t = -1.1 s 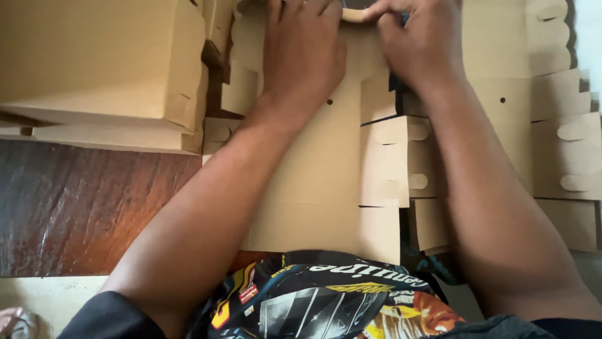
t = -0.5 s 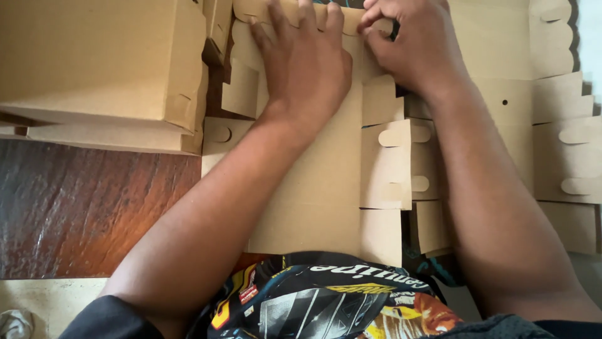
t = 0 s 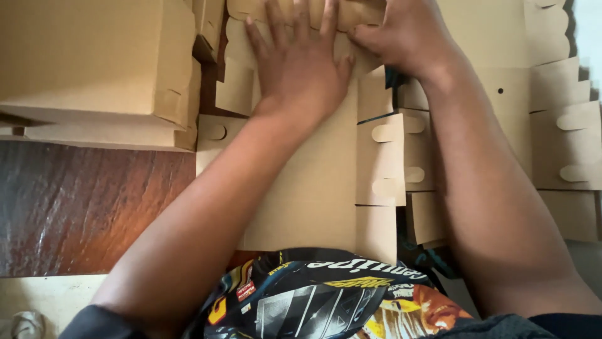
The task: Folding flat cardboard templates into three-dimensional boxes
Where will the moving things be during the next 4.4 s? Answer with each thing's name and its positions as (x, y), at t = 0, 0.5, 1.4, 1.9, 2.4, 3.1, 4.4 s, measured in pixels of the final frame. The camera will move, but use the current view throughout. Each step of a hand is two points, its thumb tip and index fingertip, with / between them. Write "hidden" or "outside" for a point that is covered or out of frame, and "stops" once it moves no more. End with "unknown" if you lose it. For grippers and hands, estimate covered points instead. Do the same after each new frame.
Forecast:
brown cardboard box template: (310, 139) (310, 103) (314, 128) (314, 124) (307, 100) (272, 152) (322, 189)
left hand: (352, 54)/outside (359, 122)/(352, 66) (325, 115)/(315, 66) (330, 133)/(305, 68) (330, 174)/(323, 130) (324, 245)/(326, 210) (321, 192)/(311, 132)
right hand: (360, 29)/(363, 7) (394, 39)/(369, 33) (323, 122)/(313, 59) (330, 112)/(322, 22) (375, 78)/(390, 81) (361, 217)/(355, 200) (350, 171)/(352, 133)

